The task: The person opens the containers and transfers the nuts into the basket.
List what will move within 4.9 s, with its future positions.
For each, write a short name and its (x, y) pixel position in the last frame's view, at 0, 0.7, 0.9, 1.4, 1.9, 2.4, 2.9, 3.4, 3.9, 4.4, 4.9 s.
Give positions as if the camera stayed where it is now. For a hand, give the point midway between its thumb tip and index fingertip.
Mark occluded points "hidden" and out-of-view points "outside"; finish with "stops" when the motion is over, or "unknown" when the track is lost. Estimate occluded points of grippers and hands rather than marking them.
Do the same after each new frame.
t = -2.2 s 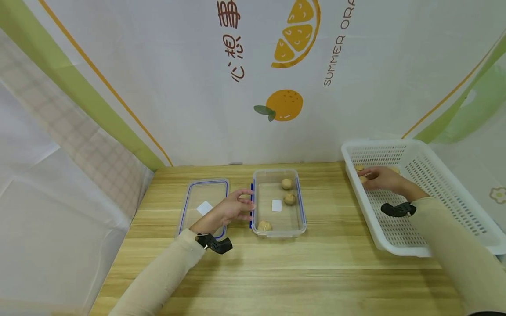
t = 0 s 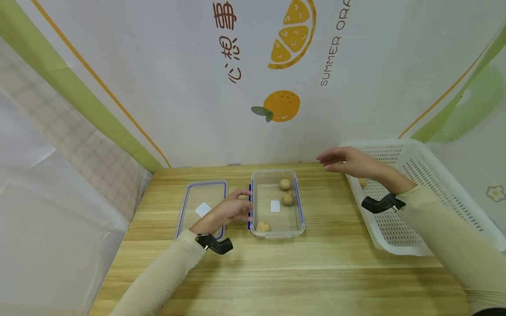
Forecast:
tan walnut: (263, 227) (263, 227) (263, 227) (263, 227) (263, 227) (263, 227) (262, 227) (262, 226) (266, 223) (274, 200) (296, 180)
right hand: (318, 164) (291, 175) (285, 180) (269, 194) (261, 208) (261, 222) (261, 227) (260, 227) (262, 221) (270, 198) (293, 179)

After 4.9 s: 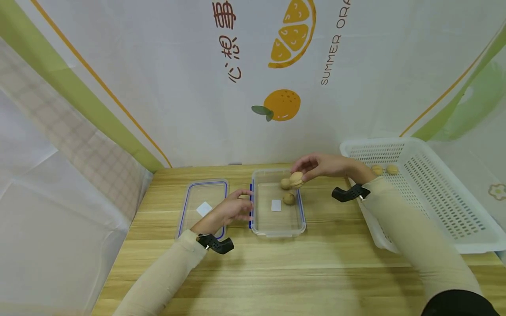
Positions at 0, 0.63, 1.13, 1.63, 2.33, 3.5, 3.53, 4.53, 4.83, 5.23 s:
tan walnut: (296, 179) (332, 166) (356, 165) (370, 167) (380, 173) (381, 183) stops
right hand: (293, 178) (329, 164) (355, 162) (371, 166) (380, 171) (379, 181) (380, 181) (382, 177) (386, 171) (387, 164)

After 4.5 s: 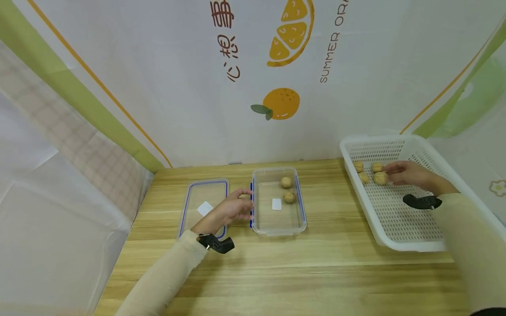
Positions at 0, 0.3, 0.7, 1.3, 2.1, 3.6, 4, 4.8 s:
right hand: (383, 175) (386, 169) (387, 162) (378, 159) (352, 163) (293, 185) (281, 192) (271, 206)

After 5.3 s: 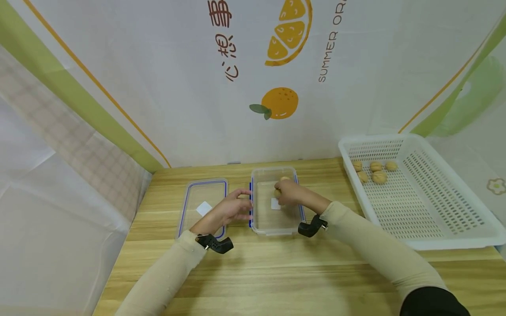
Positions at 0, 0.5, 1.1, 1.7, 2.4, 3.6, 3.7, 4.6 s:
tan walnut: (278, 193) (270, 201) (269, 200) (265, 194) (272, 182) (331, 151) (337, 149) (377, 149)
right hand: (274, 197) (266, 200) (264, 200) (261, 195) (267, 182) (326, 150) (331, 148) (372, 147)

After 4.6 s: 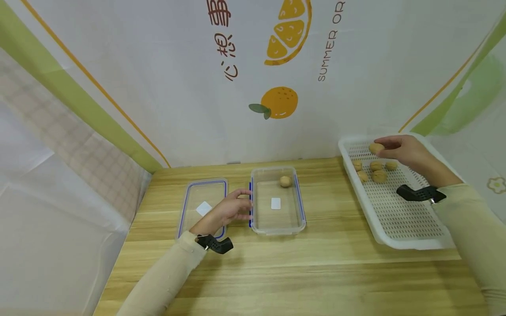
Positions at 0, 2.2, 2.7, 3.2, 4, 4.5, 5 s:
tan walnut: (376, 148) (397, 176) stops
right hand: (372, 146) (396, 174) (396, 173) (399, 164) (379, 155) (355, 156) (329, 163)

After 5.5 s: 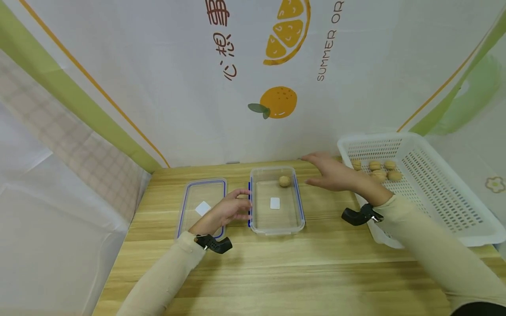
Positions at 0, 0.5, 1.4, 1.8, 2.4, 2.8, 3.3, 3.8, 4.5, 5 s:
tan walnut: (284, 181) (284, 181) (284, 181) (276, 183) (270, 184) (270, 183) (269, 185) (266, 185) (266, 183) (268, 180)
right hand: (300, 170) (279, 179) (269, 188) (268, 188) (267, 182) (267, 182) (263, 186) (260, 187) (261, 185) (261, 182)

